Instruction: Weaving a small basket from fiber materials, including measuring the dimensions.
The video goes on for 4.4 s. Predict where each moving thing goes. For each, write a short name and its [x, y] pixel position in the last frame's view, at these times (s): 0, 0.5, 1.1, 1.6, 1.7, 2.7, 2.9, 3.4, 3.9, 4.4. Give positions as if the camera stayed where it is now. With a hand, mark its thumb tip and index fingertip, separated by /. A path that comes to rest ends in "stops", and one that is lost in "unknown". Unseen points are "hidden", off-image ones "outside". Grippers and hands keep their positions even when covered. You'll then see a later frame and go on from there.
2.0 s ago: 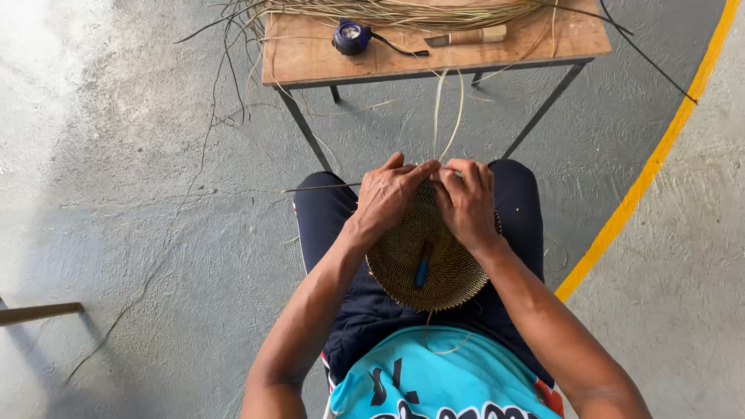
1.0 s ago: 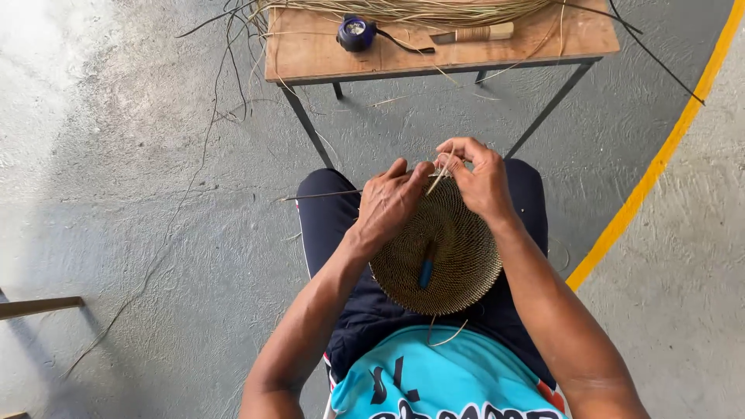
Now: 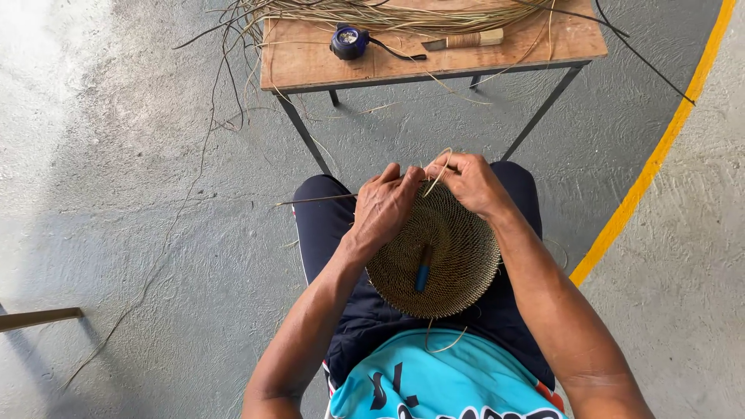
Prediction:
pale fiber weaving strand: [438, 176] [438, 175] [425, 183] [418, 173] [415, 189] [471, 246] [470, 267] [473, 255] [468, 214] [493, 110]
left hand: [416, 183]/[415, 175] [416, 183]/[416, 175] [416, 186]/[419, 175] [409, 181]/[410, 175] [416, 183]/[412, 177] [431, 192]/[400, 168] [426, 205]/[400, 189] [406, 204]/[399, 192] [414, 188]/[414, 183] [418, 182]/[428, 169]
right hand: [430, 164]/[427, 169] [428, 169]/[429, 171] [428, 171]/[428, 169] [413, 217]/[411, 209] [403, 230]/[403, 225] [458, 199]/[459, 187] [457, 205]/[459, 195] [450, 202]/[458, 193] [445, 193]/[453, 179] [447, 154]/[450, 154]

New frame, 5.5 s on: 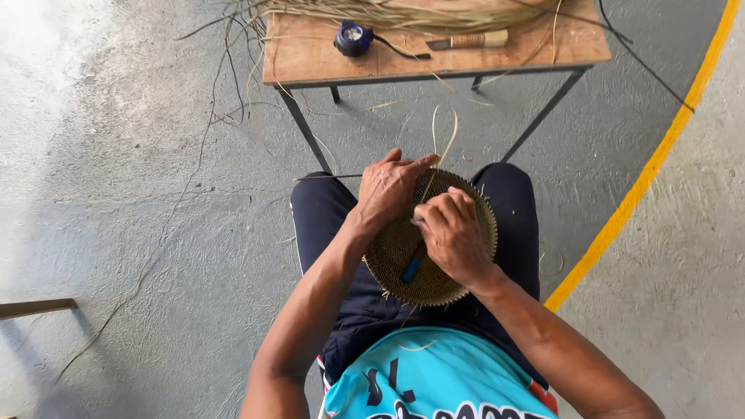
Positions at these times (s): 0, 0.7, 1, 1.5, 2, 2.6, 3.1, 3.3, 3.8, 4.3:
pale fiber weaving strand: [446, 145] [427, 234] [407, 189] [461, 193] [469, 180] [472, 180] [443, 176] [457, 157] [453, 117] [441, 150]
left hand: [417, 169]/[434, 155] [417, 184]/[433, 167] [416, 183]/[423, 162] [416, 184]/[421, 171] [415, 183]/[423, 168] [415, 187]/[424, 171] [417, 187]/[423, 172] [412, 180]/[419, 169] [411, 175]/[413, 168] [421, 176]/[413, 174]
right hand: [421, 213]/[424, 212] [383, 372]/[377, 357] [469, 148]/[466, 135] [445, 160]/[449, 158] [440, 167]/[438, 168] [437, 169]/[435, 172] [435, 170]/[434, 172] [441, 182]/[447, 161] [428, 176]/[430, 172] [424, 198]/[418, 194]

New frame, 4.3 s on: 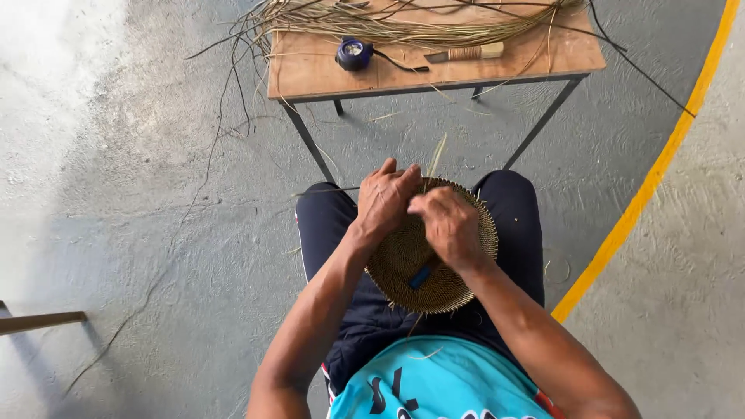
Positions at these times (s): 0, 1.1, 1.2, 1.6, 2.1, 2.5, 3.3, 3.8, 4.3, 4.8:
pale fiber weaving strand: [438, 157] [442, 204] [442, 202] [454, 187] [443, 192] [435, 211] [418, 167] [410, 222] [422, 243] [438, 210]
left hand: [420, 183]/[412, 181] [411, 191]/[414, 184] [411, 191]/[413, 184] [413, 191]/[413, 185] [413, 192]/[413, 183] [412, 193]/[414, 186] [406, 177]/[405, 178] [412, 183]/[405, 182] [408, 188]/[410, 183] [410, 193]/[408, 188]
right hand: [423, 203]/[417, 200] [432, 169]/[433, 166] [431, 170]/[433, 168] [429, 178]/[429, 178] [427, 179]/[429, 182] [426, 180]/[427, 179] [405, 227]/[410, 225] [391, 274]/[379, 266] [444, 170]/[441, 158] [426, 165]/[427, 162]

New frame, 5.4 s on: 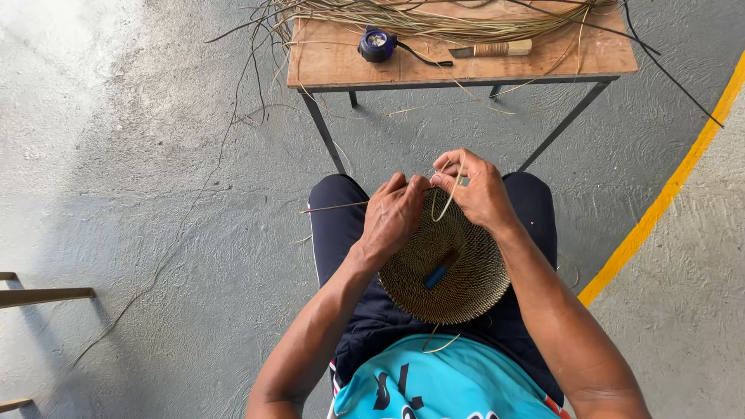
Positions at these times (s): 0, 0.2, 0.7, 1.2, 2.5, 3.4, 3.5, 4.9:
pale fiber weaving strand: [449, 200] [449, 208] [452, 194] [445, 190] [421, 251] [466, 229] [464, 228] [471, 198]
left hand: [427, 191]/[424, 188] [426, 189]/[425, 185] [427, 191]/[425, 185] [422, 187]/[420, 181] [417, 178]/[412, 177] [433, 200]/[438, 184] [434, 199]/[439, 183] [432, 197]/[436, 189]
right hand: [434, 177]/[437, 165] [433, 177]/[435, 166] [433, 180]/[434, 180] [440, 193]/[434, 176] [394, 350]/[390, 341] [458, 174]/[458, 170] [456, 175]/[456, 171] [448, 184]/[447, 184]

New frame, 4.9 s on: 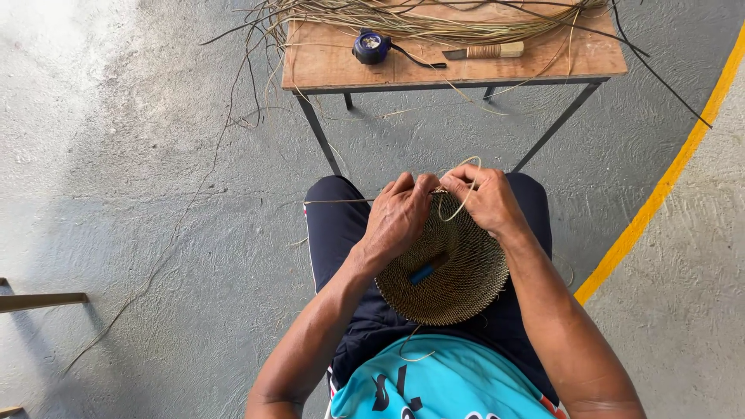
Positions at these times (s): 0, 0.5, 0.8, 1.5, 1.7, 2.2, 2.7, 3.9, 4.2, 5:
pale fiber weaving strand: [468, 194] [465, 178] [448, 127] [424, 221] [426, 228] [424, 229] [419, 251] [418, 272] [396, 264] [399, 279]
left hand: [429, 194]/[433, 186] [423, 188]/[430, 176] [421, 187]/[428, 174] [422, 183]/[419, 179] [421, 184]/[418, 177] [424, 184]/[421, 181] [429, 185]/[431, 176] [423, 205]/[399, 198] [424, 209]/[400, 198] [412, 205]/[401, 191]
right hand: [444, 181]/[443, 181] [453, 204]/[456, 196] [435, 190]/[442, 188] [392, 300]/[386, 297] [433, 252]/[442, 245] [407, 262]/[399, 258] [460, 231]/[463, 199] [451, 203]/[462, 195] [453, 197]/[467, 196] [450, 203]/[465, 199]

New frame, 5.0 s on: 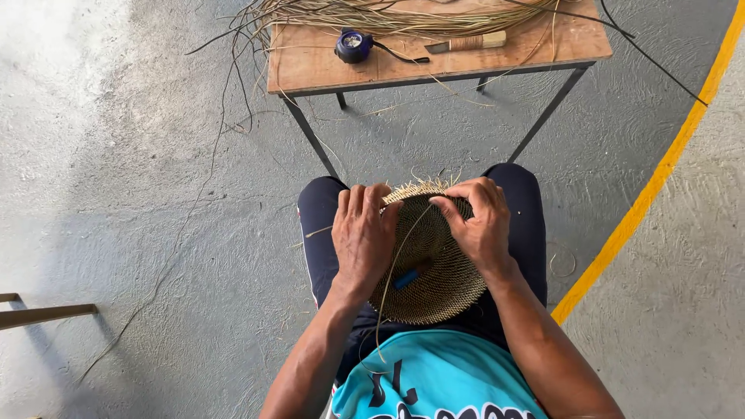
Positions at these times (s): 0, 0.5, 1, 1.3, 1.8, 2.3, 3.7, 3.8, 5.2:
pale fiber weaving strand: [388, 277] [386, 269] [526, 164] [475, 196] [480, 211] [481, 203] [463, 126] [464, 125] [432, 208]
left hand: [397, 203]/[385, 190] [415, 192]/[412, 188] [417, 191]/[415, 186] [416, 198]/[415, 190] [411, 201]/[415, 192] [412, 201]/[416, 190] [423, 181]/[423, 176] [424, 182]/[421, 179] [413, 191]/[422, 178]
right hand: [435, 199]/[450, 194] [436, 204]/[450, 188] [563, 147]/[583, 141] [506, 149]/[509, 136] [472, 165]/[475, 161] [448, 182]/[448, 181] [435, 183]/[439, 178] [435, 185]/[438, 180] [450, 164]/[441, 148]

